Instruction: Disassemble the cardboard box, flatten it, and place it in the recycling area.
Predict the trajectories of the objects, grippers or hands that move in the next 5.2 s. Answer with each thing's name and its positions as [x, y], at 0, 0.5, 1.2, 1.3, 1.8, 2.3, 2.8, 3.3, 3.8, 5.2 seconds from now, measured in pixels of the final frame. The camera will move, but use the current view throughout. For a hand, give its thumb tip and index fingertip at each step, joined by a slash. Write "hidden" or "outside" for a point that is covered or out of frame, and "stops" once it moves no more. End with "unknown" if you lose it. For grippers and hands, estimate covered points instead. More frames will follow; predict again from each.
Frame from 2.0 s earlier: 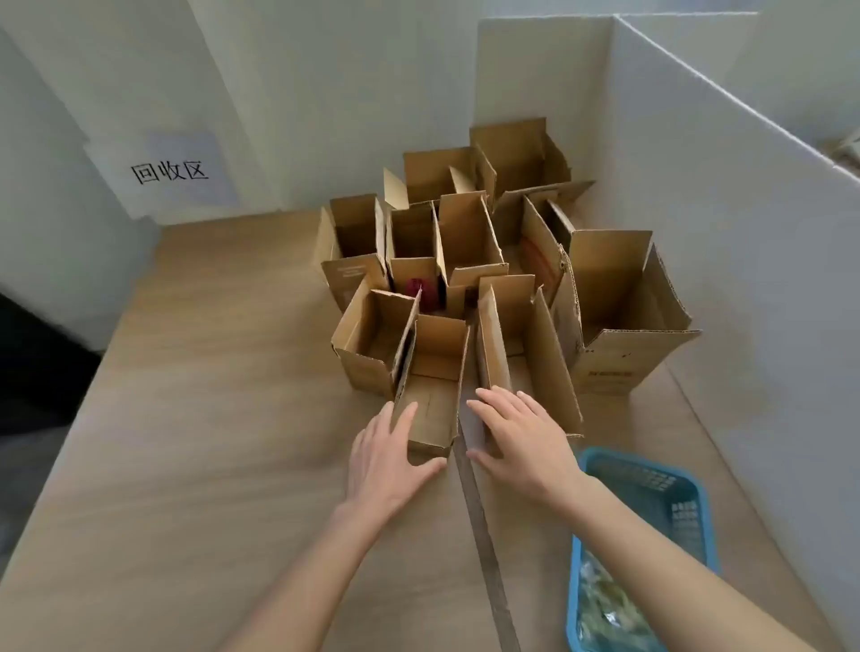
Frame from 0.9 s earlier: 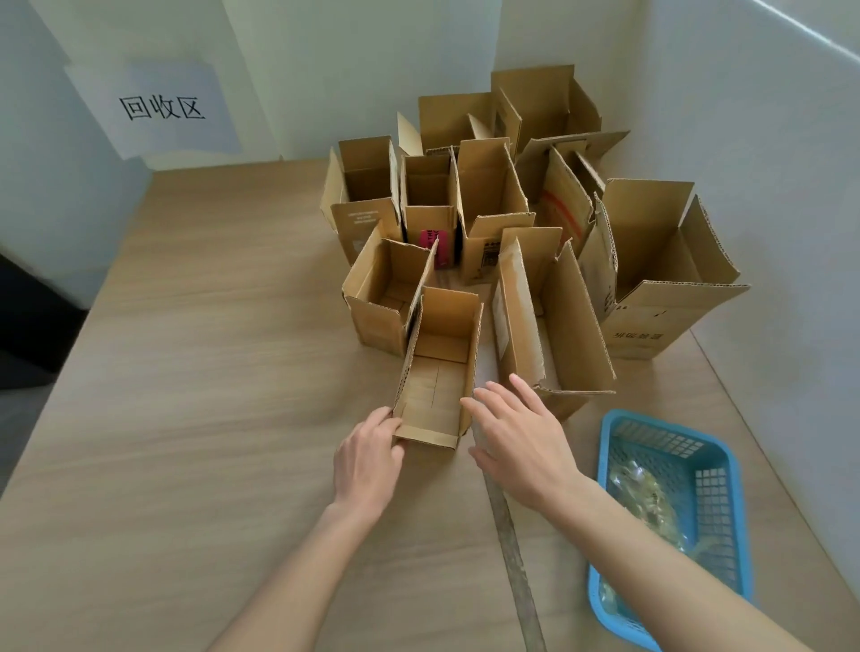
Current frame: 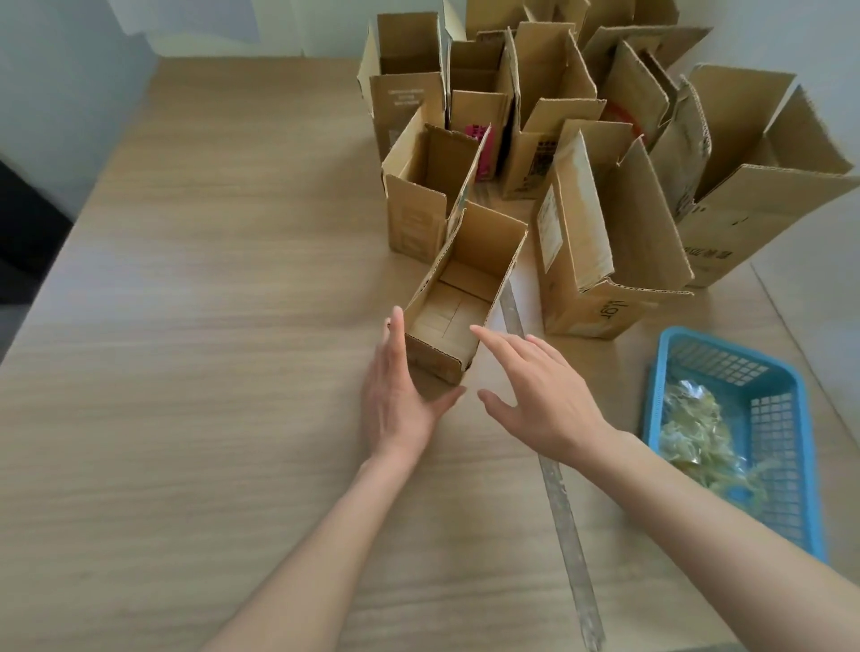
small brown cardboard box: [461, 296] [474, 293] [482, 239] [489, 234] [516, 251] [497, 345] [479, 386] [462, 403] [470, 407] [425, 429]
left hand: [463, 388]/[386, 307] [471, 374]/[411, 297] [421, 281]/[342, 214] [405, 266]/[360, 215] [394, 263]/[408, 244] [456, 423]/[406, 271] [433, 453]/[409, 326] [451, 458]/[421, 339] [447, 454]/[425, 357] [482, 460]/[453, 376]
right hand: [484, 390]/[480, 323] [487, 389]/[486, 319] [484, 387]/[504, 253] [478, 382]/[491, 246] [487, 341]/[475, 251] [472, 423]/[463, 275] [487, 448]/[471, 306] [501, 448]/[483, 337] [506, 458]/[503, 349] [511, 474]/[517, 465]

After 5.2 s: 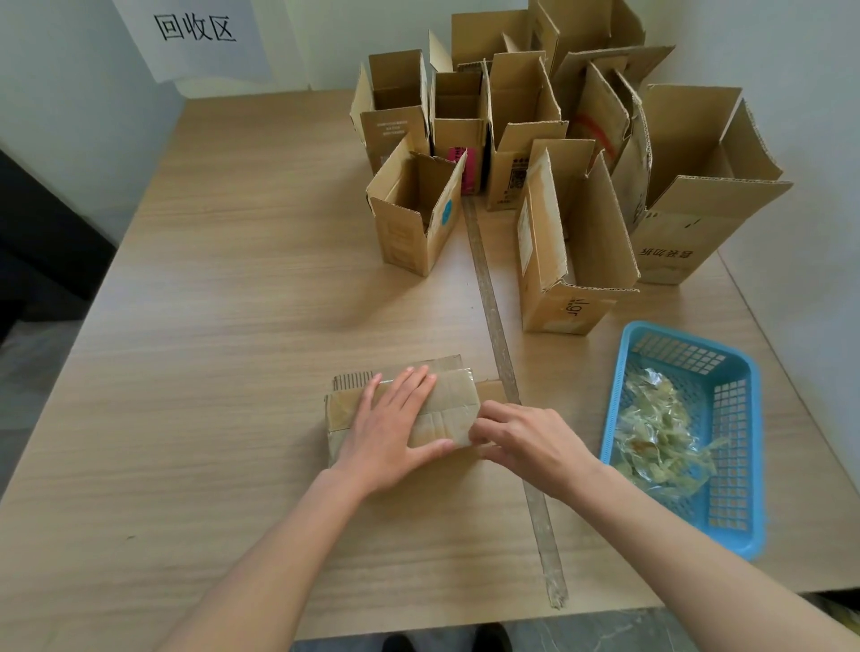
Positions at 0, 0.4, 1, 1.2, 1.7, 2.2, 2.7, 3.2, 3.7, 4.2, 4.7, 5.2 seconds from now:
left hand: [453, 439]/[431, 369] [453, 437]/[431, 370] [454, 438]/[430, 370] [455, 439]/[431, 370] [455, 437]/[432, 368] [454, 437]/[431, 369] [453, 437]/[430, 368] [456, 437]/[431, 367] [440, 442]/[433, 358] [437, 422]/[430, 348] stops
right hand: [480, 452]/[484, 443] [504, 448]/[488, 447] [500, 449]/[492, 449] [500, 448]/[492, 448] [492, 449]/[485, 446] [504, 447]/[487, 443] [489, 443]/[486, 444] [504, 451]/[490, 448] [498, 429]/[491, 426] [491, 399]/[468, 389] [497, 386]/[476, 389] [494, 387]/[479, 389]

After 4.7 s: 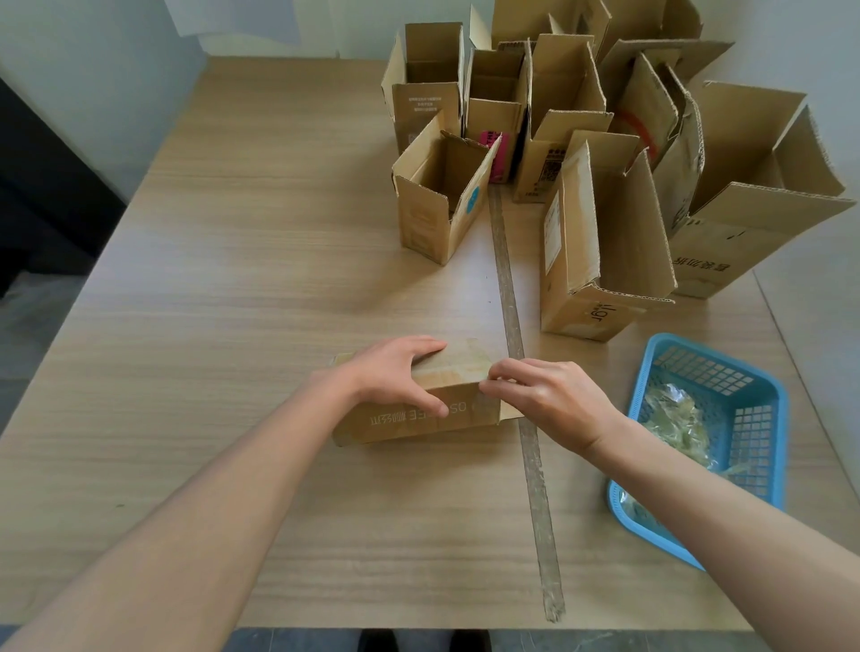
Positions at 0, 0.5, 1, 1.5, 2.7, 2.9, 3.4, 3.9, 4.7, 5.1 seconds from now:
small brown cardboard box: [419, 395] [420, 395] [421, 395] [420, 394] [401, 429] [398, 433] stops
left hand: [448, 414]/[444, 341] [448, 413]/[444, 340] [449, 415]/[445, 341] [447, 415]/[445, 338] [451, 436]/[442, 389] [436, 425]/[439, 401] [429, 423]/[427, 411] stops
right hand: [513, 388]/[491, 388] [509, 388]/[494, 389] [520, 391]/[493, 388] [496, 384]/[494, 379] [489, 417]/[477, 378] [484, 429]/[459, 412] [470, 443]/[464, 434] [479, 434]/[473, 436] [481, 445]/[491, 448] [474, 429]/[452, 418]

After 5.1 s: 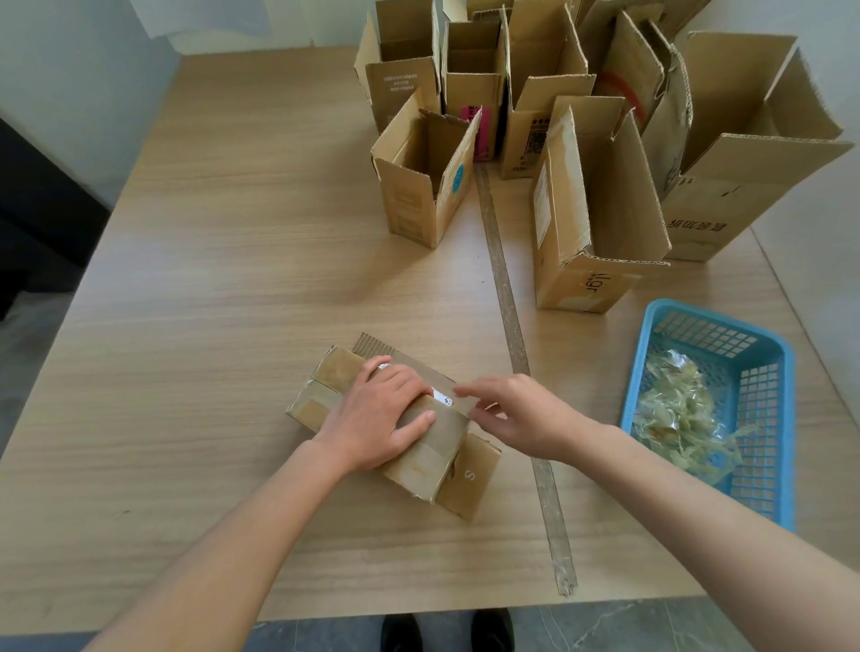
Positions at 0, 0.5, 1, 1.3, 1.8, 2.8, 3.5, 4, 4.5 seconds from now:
small brown cardboard box: [391, 423] [390, 425] [390, 425] [391, 423] [402, 403] [406, 397] [398, 389] [402, 385] [407, 391]
short strip of clear tape: hidden hidden hidden [474, 418] [481, 423] [475, 404] [480, 399] [496, 421] [510, 441]
left hand: [430, 408]/[425, 397] [431, 407]/[422, 397] [432, 408]/[422, 398] [434, 405]/[423, 396] [447, 376]/[427, 378] [449, 364]/[427, 371] [434, 347]/[416, 356] [436, 347]/[417, 354] [444, 355]/[423, 362]
right hand: [473, 410]/[451, 401] [475, 414]/[446, 410] [466, 415]/[461, 417] [491, 410]/[484, 415] [491, 425]/[501, 423] [488, 397]/[489, 399] [461, 416]/[474, 380] [499, 425]/[505, 426] [535, 455]/[527, 456]

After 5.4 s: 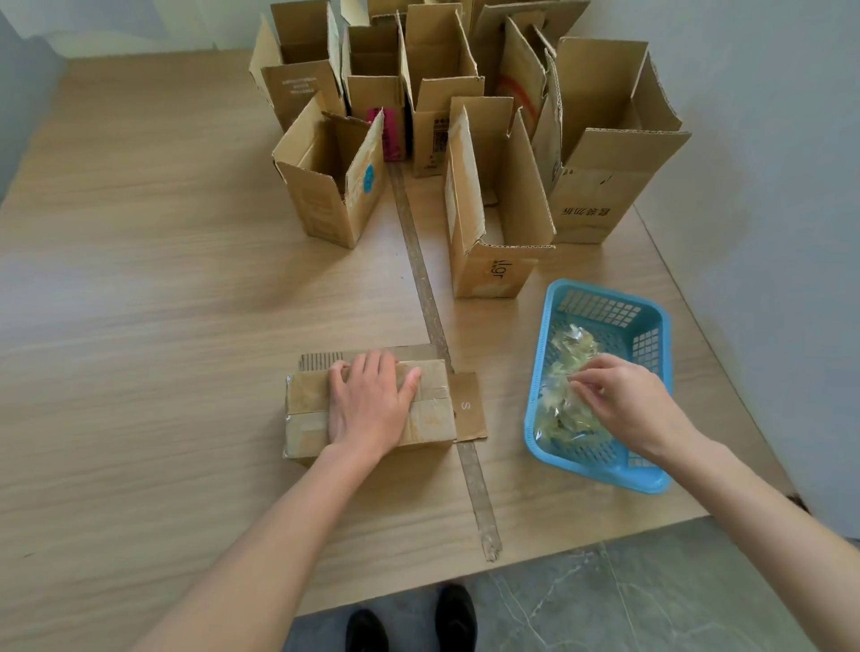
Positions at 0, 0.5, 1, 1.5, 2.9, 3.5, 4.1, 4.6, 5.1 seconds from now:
small brown cardboard box: [375, 403] [387, 403] [386, 403] [386, 403] [401, 387] [387, 405] [372, 405] [363, 411] [366, 399]
short strip of clear tape: [570, 386] [575, 378] [580, 364] [582, 373] hidden hidden hidden hidden hidden
long strip of clear packing tape: hidden hidden hidden hidden hidden hidden [386, 405] [378, 400] [369, 396]
left hand: [412, 367]/[391, 377] [424, 368]/[403, 377] [424, 366]/[403, 376] [450, 393]/[425, 354] [423, 437]/[428, 335] [414, 467]/[444, 371] [424, 456]/[393, 351] [396, 474]/[402, 361] [401, 448]/[354, 358]
right hand: [574, 385]/[575, 392] [582, 392]/[579, 376] [597, 375]/[588, 363] [471, 417]/[464, 393] [454, 376]/[457, 373] [477, 423]/[446, 422] [449, 421]/[436, 425] [398, 431]/[400, 431] [411, 429]/[413, 429]

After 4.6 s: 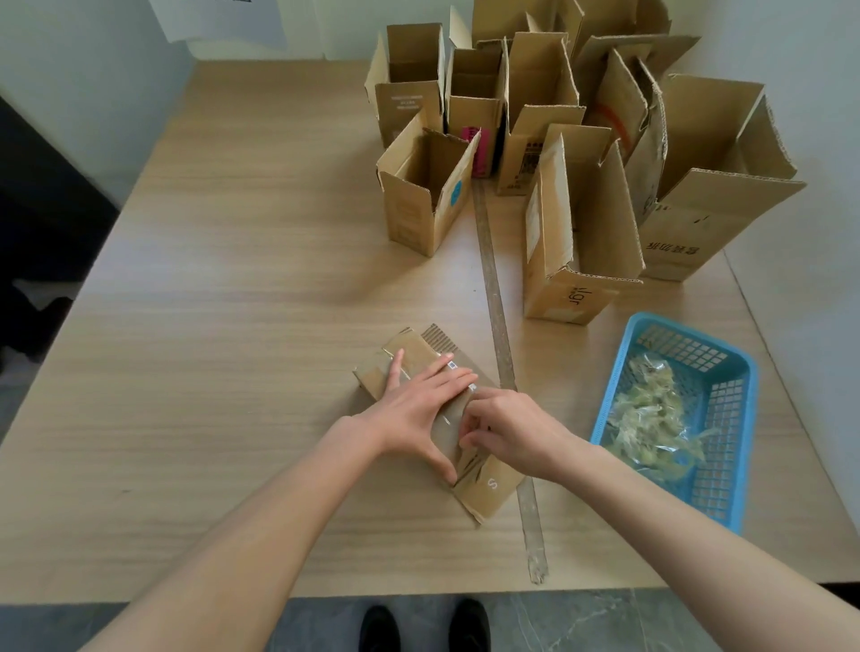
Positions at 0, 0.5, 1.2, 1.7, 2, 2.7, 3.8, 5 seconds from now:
small brown cardboard box: [433, 414] [437, 403] [451, 423] [425, 406] [431, 409] [435, 437] [393, 421] [389, 427]
long strip of clear packing tape: [447, 407] [440, 401] [457, 407] [437, 407] [431, 378] [450, 371] [477, 363] [453, 408]
left hand: [459, 480]/[473, 372] [465, 456]/[430, 363] [462, 482]/[435, 358] [436, 453]/[420, 362] [449, 465]/[407, 360] [458, 463]/[436, 370] [424, 447]/[414, 378] [410, 454]/[417, 379]
right hand: [465, 439]/[467, 439] [477, 439]/[480, 440] [453, 378]/[456, 382] [431, 438]/[436, 397] [444, 384]/[446, 387] [447, 393]/[460, 388] [512, 327]/[502, 322] [461, 435]/[469, 441]

